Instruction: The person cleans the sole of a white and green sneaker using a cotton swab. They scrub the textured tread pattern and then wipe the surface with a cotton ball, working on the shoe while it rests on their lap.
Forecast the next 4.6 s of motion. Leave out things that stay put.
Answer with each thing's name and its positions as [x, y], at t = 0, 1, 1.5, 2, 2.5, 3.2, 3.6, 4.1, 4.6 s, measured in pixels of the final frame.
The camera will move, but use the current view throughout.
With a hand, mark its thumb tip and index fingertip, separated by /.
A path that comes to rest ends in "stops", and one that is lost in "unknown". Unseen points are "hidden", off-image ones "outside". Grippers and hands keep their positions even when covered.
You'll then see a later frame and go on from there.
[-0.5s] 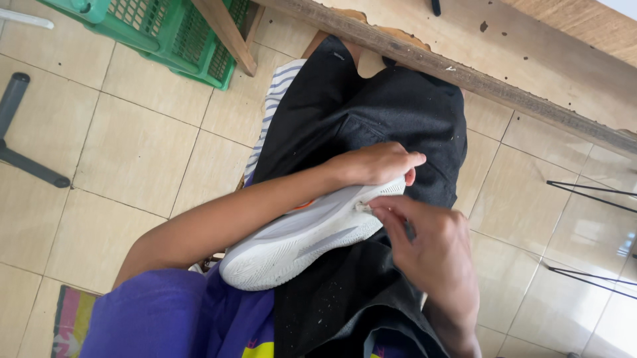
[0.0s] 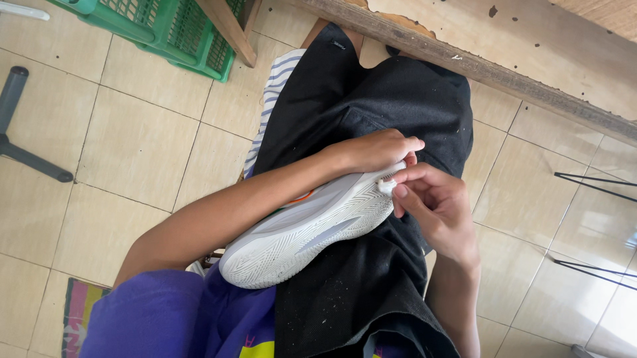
white cotton ball: [386, 186] [435, 173] [442, 169] [442, 165] [439, 164] [438, 164] [438, 165] [434, 165] [432, 163]
left hand: [421, 144]/[413, 178] [440, 149]/[439, 159] [439, 176]/[444, 161] [437, 169]/[443, 159] [432, 161]/[437, 151] [430, 127]/[428, 124] [435, 167]/[436, 152] [434, 145]/[424, 157] [429, 149]/[438, 147]
right hand: [392, 186]/[385, 180] [442, 176]/[427, 177] [453, 171]/[437, 172] [452, 168]/[436, 170] [452, 168]/[436, 170] [451, 169]/[436, 169] [448, 168]/[434, 169] stops

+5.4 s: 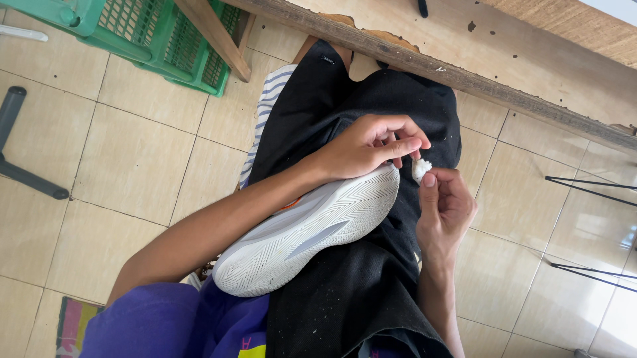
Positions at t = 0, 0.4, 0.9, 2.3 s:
white cotton ball: [421, 169] [422, 172] [423, 172] [395, 181]
left hand: [420, 149]/[431, 145] [421, 172]/[418, 164] [423, 160]/[423, 169] [419, 134]/[402, 194]
right hand: [432, 173]/[421, 176] [433, 175]/[422, 177] [427, 175]/[429, 166] [409, 190]/[407, 192]

